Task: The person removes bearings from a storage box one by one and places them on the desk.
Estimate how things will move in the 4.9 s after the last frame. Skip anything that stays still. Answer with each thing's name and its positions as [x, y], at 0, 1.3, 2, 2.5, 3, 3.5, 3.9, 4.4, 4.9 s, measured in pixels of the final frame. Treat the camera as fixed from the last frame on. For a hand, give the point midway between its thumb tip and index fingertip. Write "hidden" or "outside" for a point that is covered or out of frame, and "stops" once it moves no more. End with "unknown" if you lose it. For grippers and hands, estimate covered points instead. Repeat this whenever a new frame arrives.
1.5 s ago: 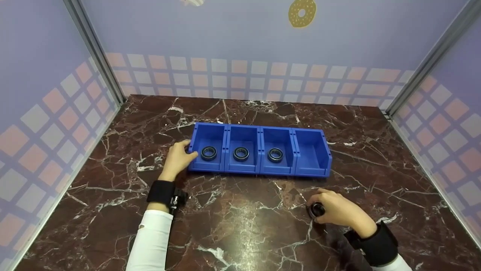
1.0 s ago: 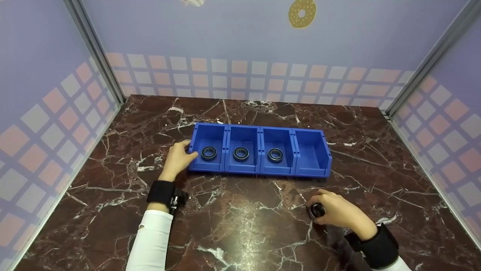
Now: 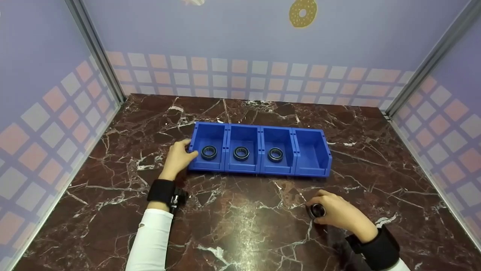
right hand: [307, 211] [309, 201] [309, 184] [305, 174] [300, 164] [293, 154] [285, 149] [277, 145] [271, 144]

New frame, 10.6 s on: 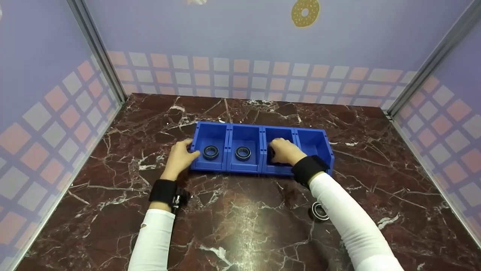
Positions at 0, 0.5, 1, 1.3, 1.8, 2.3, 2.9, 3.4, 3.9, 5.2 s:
black and silver ball bearing: [274, 153] [275, 151] [275, 149] [276, 147] [277, 144] [277, 142] [278, 141] [279, 140] [279, 141] [280, 147]
right hand: [272, 155] [271, 154] [269, 149] [270, 147] [270, 145] [270, 143] [270, 142] [271, 141] [271, 141] [273, 148]

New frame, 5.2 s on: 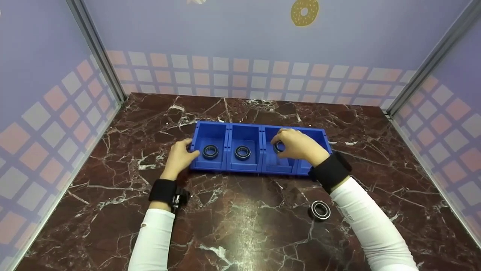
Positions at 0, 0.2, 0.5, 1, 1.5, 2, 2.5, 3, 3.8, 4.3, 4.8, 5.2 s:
black and silver ball bearing: [280, 147] [279, 149] [280, 151] [280, 156] [281, 162] [281, 168] [281, 176] [281, 184] [279, 196] [279, 202] [279, 207] [279, 208]
right hand: [273, 147] [272, 149] [273, 152] [273, 156] [274, 161] [275, 168] [274, 176] [275, 184] [277, 198] [276, 202] [276, 207] [277, 208]

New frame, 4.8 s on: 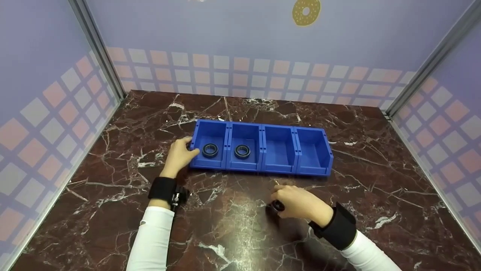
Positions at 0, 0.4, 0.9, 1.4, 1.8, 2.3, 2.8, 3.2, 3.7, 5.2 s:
right hand: [275, 206] [276, 207] [274, 207] [274, 207] [274, 207] [272, 207] [271, 206] [272, 206] [276, 202] [310, 174]

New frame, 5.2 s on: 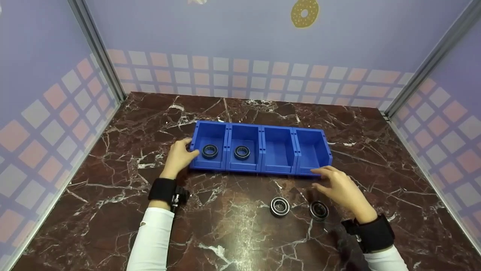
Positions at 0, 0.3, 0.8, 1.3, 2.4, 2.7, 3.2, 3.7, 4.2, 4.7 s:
right hand: [309, 175] [317, 171] [328, 168] [332, 164] [324, 157] [323, 156] stops

